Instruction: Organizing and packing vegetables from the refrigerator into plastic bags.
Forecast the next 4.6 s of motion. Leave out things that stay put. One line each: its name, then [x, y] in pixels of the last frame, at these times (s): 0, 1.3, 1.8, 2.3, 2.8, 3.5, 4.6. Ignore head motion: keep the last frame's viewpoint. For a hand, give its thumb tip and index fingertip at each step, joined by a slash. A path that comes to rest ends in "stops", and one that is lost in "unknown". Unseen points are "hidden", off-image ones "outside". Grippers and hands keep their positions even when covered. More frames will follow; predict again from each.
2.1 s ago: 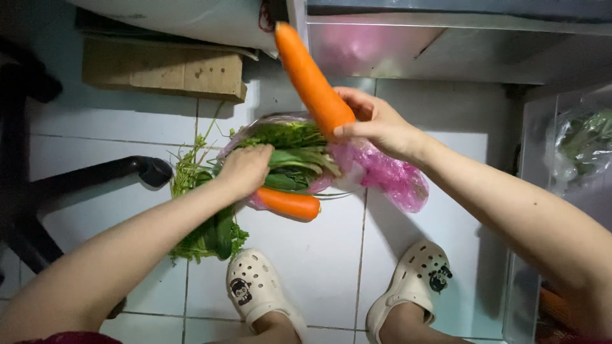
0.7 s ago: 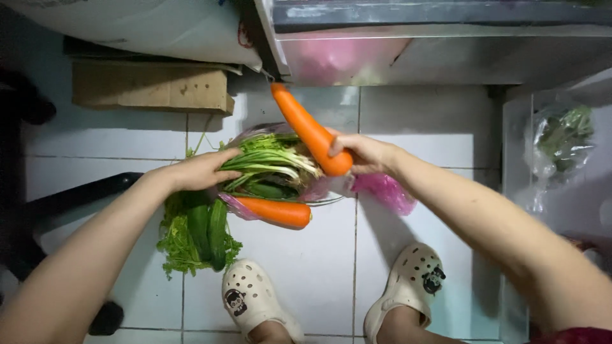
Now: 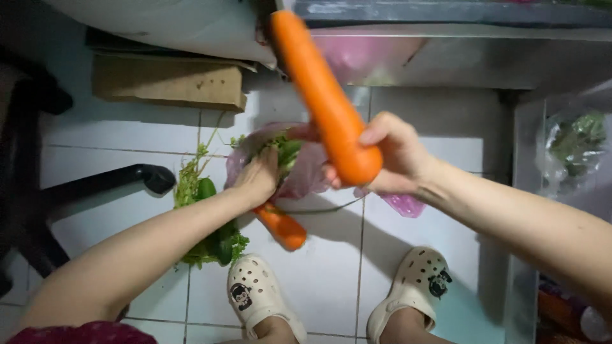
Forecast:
large orange carrot: [327, 103] [360, 147] [339, 101] [343, 99] [381, 122] [411, 109] [257, 221]
bunch of green onions: [281, 155] [283, 160] [289, 146] [282, 150] [302, 157] [307, 134] [308, 138]
translucent pale pink plastic bag: [285, 164] [286, 163] [282, 160] [286, 158] [300, 165] [325, 160] [321, 157]
left hand: [276, 169]/[271, 151] [250, 188]/[255, 182] [278, 171]/[285, 150] [280, 191]/[290, 179] [256, 192]/[258, 190] [239, 161]/[256, 152] [269, 150]/[265, 139]
right hand: [366, 144]/[306, 137] [386, 167]/[356, 155] [372, 134]/[331, 113] [375, 133]/[329, 106] [412, 148]/[384, 126] [423, 126]/[420, 111] [348, 156]/[339, 130]

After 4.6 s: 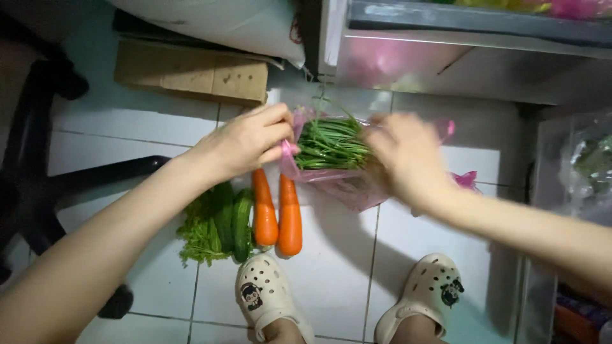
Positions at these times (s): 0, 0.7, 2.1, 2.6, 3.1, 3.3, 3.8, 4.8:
bunch of green onions: [332, 143] [349, 148] [344, 147] [345, 147] [342, 136] [343, 148] [341, 160] [345, 160]
translucent pale pink plastic bag: [344, 162] [349, 152] [347, 178] [345, 176] [353, 176] [342, 162] [340, 168] [342, 172]
left hand: [293, 153]/[289, 141] [273, 142]/[264, 123] [356, 162]/[358, 168] [344, 156]/[340, 151] [349, 171]/[356, 163] [322, 172]/[314, 172] [352, 161]/[354, 143] [348, 164]/[339, 155]
right hand: [370, 163]/[363, 137] [301, 156]/[301, 137] [369, 161]/[368, 151] [359, 176]/[365, 172] [353, 150]/[343, 154] [380, 118]/[380, 125] [372, 149]/[365, 144] [374, 188]/[375, 179]

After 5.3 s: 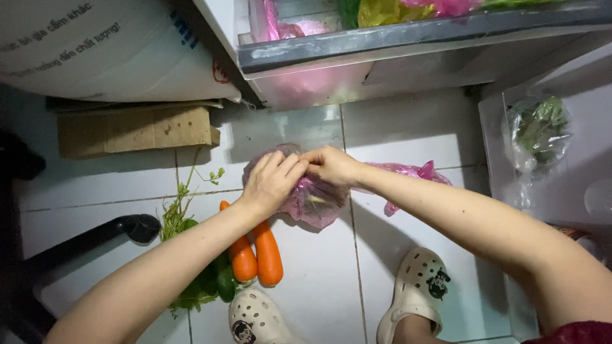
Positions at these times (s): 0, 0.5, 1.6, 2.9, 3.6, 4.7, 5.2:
bunch of green onions: [308, 191] hidden [319, 148] stops
translucent pale pink plastic bag: [301, 189] [299, 175] [321, 147] stops
dark green bag of leafy vegetables: [349, 13] [349, 13] outside outside outside [280, 66] [157, 105]
crumpled pink bag of produce: [442, 7] [442, 7] [442, 7] outside outside outside outside
clear refrigerator crisper drawer: [426, 40] [426, 40] outside outside stops
left hand: [296, 176]/[303, 161] [302, 199]/[310, 186] outside outside outside [170, 92]/[201, 82] [140, 165]/[117, 119]
right hand: [305, 170]/[298, 169] [318, 168]/[314, 161] outside outside outside outside outside

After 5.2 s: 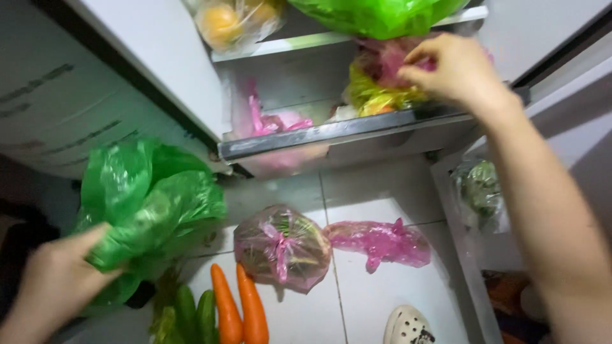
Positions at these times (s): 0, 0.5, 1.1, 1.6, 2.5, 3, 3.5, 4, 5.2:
dark green bag of leafy vegetables: [148, 215] [189, 242] [186, 203] stops
yellow bag of vegetables: [381, 94] [381, 94] [386, 108] [297, 88] [245, 109] stops
crumpled pink bag of produce: [411, 59] [407, 59] [421, 61] [418, 66] [294, 82] [249, 92] stops
bag of long beans: hidden hidden hidden [382, 78] [382, 78] [382, 78] [376, 98] [294, 93] [282, 100]
clear bag of herbs: [432, 56] [432, 56] [432, 56] [432, 56] [432, 56] [413, 91] [408, 91] [417, 85] [410, 94]
left hand: [121, 266]/[112, 226] [201, 293]/[202, 255] [382, 110]/[367, 84] [244, 70]/[242, 53] [324, 71]/[317, 78] [338, 100]/[331, 98] [375, 78]/[370, 75] [265, 86]/[266, 84] [367, 99]/[366, 99]
right hand: [400, 74]/[410, 62] [389, 80]/[398, 55] [436, 48]/[442, 15] [434, 39]/[444, 26] [312, 141]/[298, 124] [413, 83]/[414, 68] [411, 86]/[424, 52] [437, 43]/[440, 34] [415, 63]/[426, 63]

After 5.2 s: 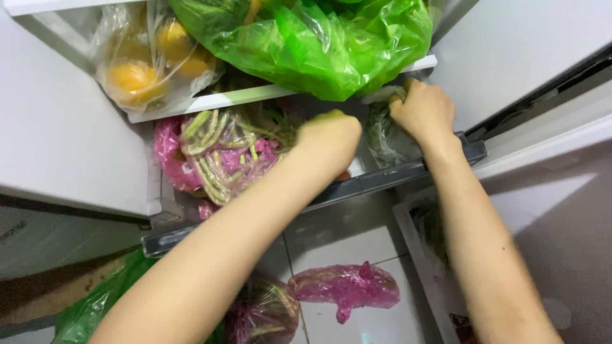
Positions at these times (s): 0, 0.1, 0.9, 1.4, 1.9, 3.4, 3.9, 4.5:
clear bag of herbs: [390, 132] [391, 130] [397, 125] [402, 124] [408, 121] hidden [428, 120] [428, 120]
clear bag of tomatoes: [342, 173] [342, 173] [329, 142] [351, 142] [355, 141] hidden hidden hidden
left hand: [341, 146]/[339, 144] [345, 148]/[344, 144] [322, 98]/[313, 94] [350, 106]/[350, 97] [338, 162]/[366, 143] outside outside outside
right hand: [395, 97]/[407, 96] [399, 95]/[410, 93] [425, 75]/[431, 71] [431, 76]/[436, 79] [442, 74]/[444, 73] [335, 202]/[342, 189] outside/[243, 304] [346, 317]/[338, 277]

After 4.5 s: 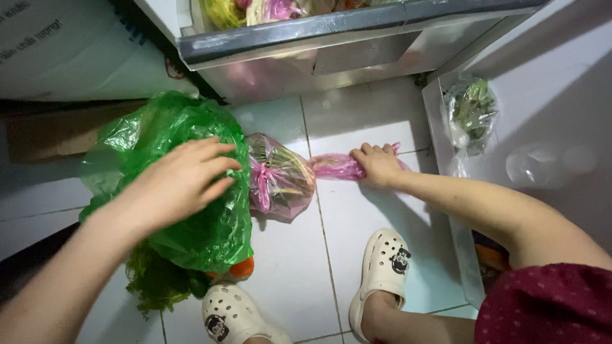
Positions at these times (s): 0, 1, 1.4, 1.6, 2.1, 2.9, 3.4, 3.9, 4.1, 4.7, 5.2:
bunch of green onions: [282, 172] [329, 97] [380, 15] outside outside outside outside hidden hidden hidden hidden
translucent pale pink plastic bag: [277, 178] [307, 194] [337, 57] outside outside outside outside hidden hidden hidden hidden
long knotted pink bag: [359, 166] [338, 138] outside outside outside outside outside outside hidden hidden hidden
clear refrigerator crisper drawer: [363, 26] [363, 26] [363, 26] [363, 26] [363, 26] [368, 26] [354, 22] outside outside outside outside
left hand: [229, 185]/[235, 165] [275, 173]/[284, 157] outside outside [341, 28]/outside [309, 64]/outside [288, 53]/outside outside [307, 1]/outside [289, 25]/outside [293, 30]/outside
right hand: [359, 183]/[353, 151] [351, 132]/[331, 124] outside outside [369, 4]/[371, 13] [364, 31]/outside [350, 33]/outside outside outside unknown

